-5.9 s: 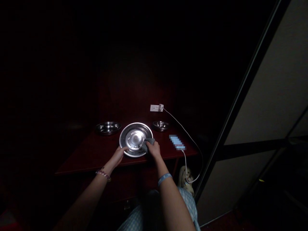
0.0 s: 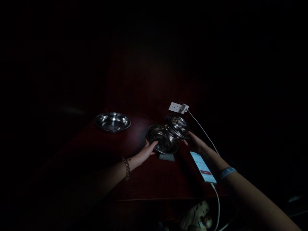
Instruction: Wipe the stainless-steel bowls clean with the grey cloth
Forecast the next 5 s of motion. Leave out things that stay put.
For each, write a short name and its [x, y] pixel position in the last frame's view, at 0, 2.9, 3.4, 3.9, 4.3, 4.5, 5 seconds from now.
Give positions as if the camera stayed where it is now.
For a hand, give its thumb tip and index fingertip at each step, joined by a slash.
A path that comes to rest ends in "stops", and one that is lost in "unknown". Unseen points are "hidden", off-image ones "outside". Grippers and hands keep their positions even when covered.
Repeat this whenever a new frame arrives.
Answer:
stainless-steel bowl: [161, 139] [161, 143] [166, 140] [182, 134] [180, 134] stops
small stainless-steel bowl: [177, 126] [162, 141] [167, 138] [182, 132] [180, 132] stops
left hand: [158, 139]/[152, 132] [156, 141]/[157, 143] [159, 139]/[158, 136] [163, 149]/[160, 138] [164, 153]/[162, 143] stops

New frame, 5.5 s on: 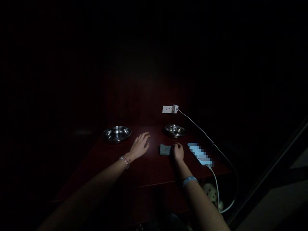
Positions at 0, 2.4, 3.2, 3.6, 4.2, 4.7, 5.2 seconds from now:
grey cloth: [166, 150] [162, 151] hidden hidden [160, 150] [160, 151] hidden
stainless-steel bowl: [117, 133] [119, 135] [158, 142] [155, 137] [144, 131] [145, 134] [147, 134]
left hand: [148, 143]/[151, 137] [122, 127]/[120, 129] [148, 158]/[145, 141] [149, 145]/[151, 144] [138, 137]/[140, 136] [140, 139]/[141, 139] [142, 138]/[144, 137]
right hand: [173, 143]/[171, 142] [153, 159]/[153, 156] [167, 147]/[163, 145] [170, 141]/[164, 137] [160, 153]/[166, 143] [156, 156]/[164, 146] [155, 149]/[155, 142]

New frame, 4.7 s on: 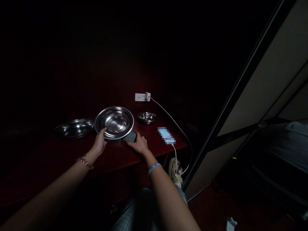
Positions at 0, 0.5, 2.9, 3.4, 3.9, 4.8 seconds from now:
grey cloth: [130, 137] hidden [118, 135] [128, 135] [132, 126] [129, 130]
stainless-steel bowl: [114, 123] [118, 122] hidden hidden [124, 129] hidden
right hand: [126, 143]/[135, 132] [126, 136]/[127, 130] [117, 144]/[112, 133] [127, 141]/[127, 141] [133, 126]/[129, 122] [131, 129]/[129, 128]

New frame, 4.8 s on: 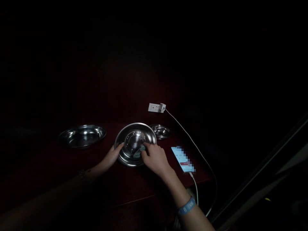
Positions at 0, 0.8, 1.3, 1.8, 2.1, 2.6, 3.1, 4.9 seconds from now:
grey cloth: [140, 151] [143, 134] [132, 152] [166, 135] [141, 140] hidden hidden hidden
stainless-steel bowl: hidden [139, 149] [131, 140] [132, 137] [134, 139] [138, 147] [137, 148] [136, 145]
right hand: [143, 149]/[140, 147] [141, 145]/[133, 138] [133, 156]/[131, 154] [165, 142]/[169, 130] [139, 152]/[135, 137] [149, 145]/[145, 137] unknown

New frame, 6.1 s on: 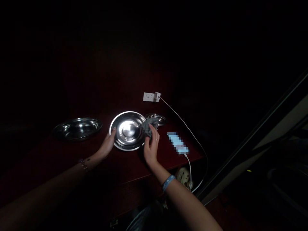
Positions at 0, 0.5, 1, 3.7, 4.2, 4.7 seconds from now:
grey cloth: [150, 126] [124, 140] [138, 137] [124, 142] [156, 129] hidden
stainless-steel bowl: [128, 131] [130, 131] [131, 134] [130, 131] [124, 125] [137, 147]
left hand: [116, 127]/[119, 127] [116, 127]/[118, 126] [121, 125]/[122, 127] [113, 123]/[119, 126] [110, 124]/[116, 124] [130, 138]/[132, 140]
right hand: [148, 136]/[148, 125] [128, 149]/[120, 142] [135, 144]/[136, 142] [126, 148]/[125, 148] [155, 134]/[158, 125] unknown

